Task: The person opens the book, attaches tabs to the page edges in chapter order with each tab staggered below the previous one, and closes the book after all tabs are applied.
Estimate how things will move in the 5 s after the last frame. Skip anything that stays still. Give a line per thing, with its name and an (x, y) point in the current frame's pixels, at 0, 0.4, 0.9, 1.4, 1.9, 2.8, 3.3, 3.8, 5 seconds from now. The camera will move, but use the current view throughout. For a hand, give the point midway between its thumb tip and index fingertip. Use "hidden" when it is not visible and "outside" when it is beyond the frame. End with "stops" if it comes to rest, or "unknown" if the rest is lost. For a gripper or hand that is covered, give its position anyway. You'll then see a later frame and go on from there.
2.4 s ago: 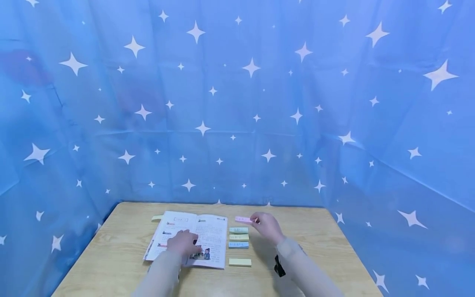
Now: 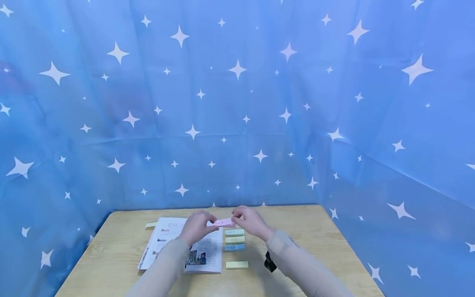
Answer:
pink sticky note pad: (222, 224) (222, 225) (221, 228) (228, 248) (236, 271) stops
pink labeled sticky tab: (224, 221) (224, 222) (232, 218) (236, 219) (235, 221) (235, 223) (233, 226) (231, 227) (226, 229)
left hand: (224, 225) (224, 227) (221, 231) (226, 251) (234, 272) (232, 279) (232, 277) (226, 254) (223, 237)
right hand: (238, 219) (237, 221) (245, 217) (249, 219) (249, 220) (249, 222) (246, 225) (244, 226) (238, 228)

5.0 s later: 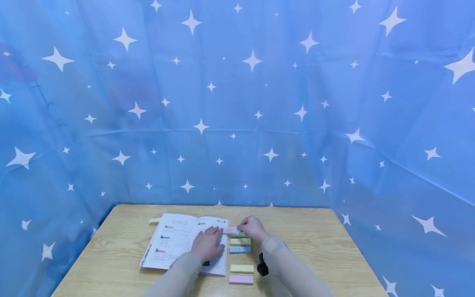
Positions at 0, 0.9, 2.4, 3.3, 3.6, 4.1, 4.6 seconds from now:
right hand: (245, 230) (246, 232) (249, 231) (224, 288) stops

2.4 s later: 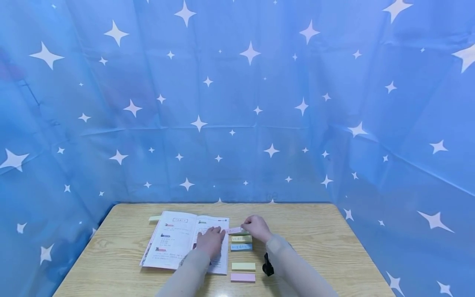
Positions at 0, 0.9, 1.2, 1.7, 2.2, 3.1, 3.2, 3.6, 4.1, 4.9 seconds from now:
left hand: (229, 236) (228, 236) (228, 239) (229, 237) (232, 234) (231, 243) (230, 247) (224, 265) (221, 265) (221, 261)
right hand: (250, 229) (225, 287) (225, 287) (226, 292) (226, 289) outside (227, 293) (226, 288) (228, 290) (234, 289)

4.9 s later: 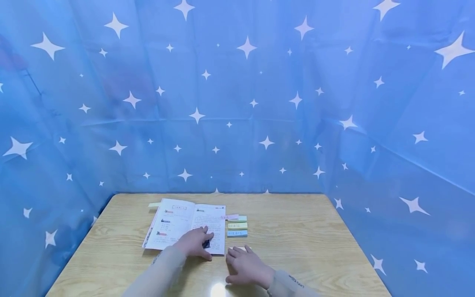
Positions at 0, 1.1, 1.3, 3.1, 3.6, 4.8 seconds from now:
pink labeled sticky tab: (230, 217) (222, 201) (222, 201) (171, 192) (153, 210) (154, 215)
left hand: (219, 247) (223, 227) (221, 231) (195, 236) (195, 235) (184, 232)
right hand: (231, 271) (225, 267) (225, 267) (209, 265) stops

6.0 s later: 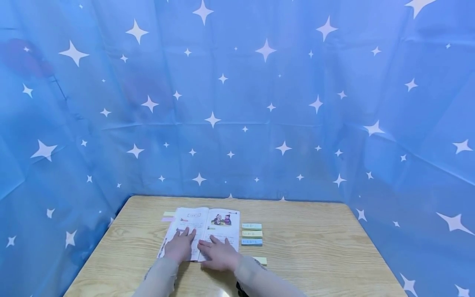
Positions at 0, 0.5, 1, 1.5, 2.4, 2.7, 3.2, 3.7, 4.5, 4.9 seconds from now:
right hand: (204, 256) (205, 242) (207, 232) (208, 226) unknown

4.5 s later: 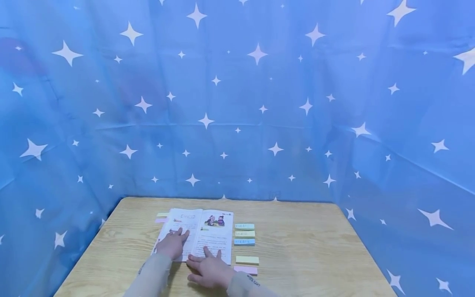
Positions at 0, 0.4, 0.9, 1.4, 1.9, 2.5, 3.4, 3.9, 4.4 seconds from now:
left hand: (189, 239) (189, 239) (189, 240) (190, 239) (191, 236) (197, 234) (219, 236) stops
right hand: (191, 271) (194, 272) (208, 273) (210, 272) (219, 273) (221, 269) (222, 268) (223, 267) (235, 236)

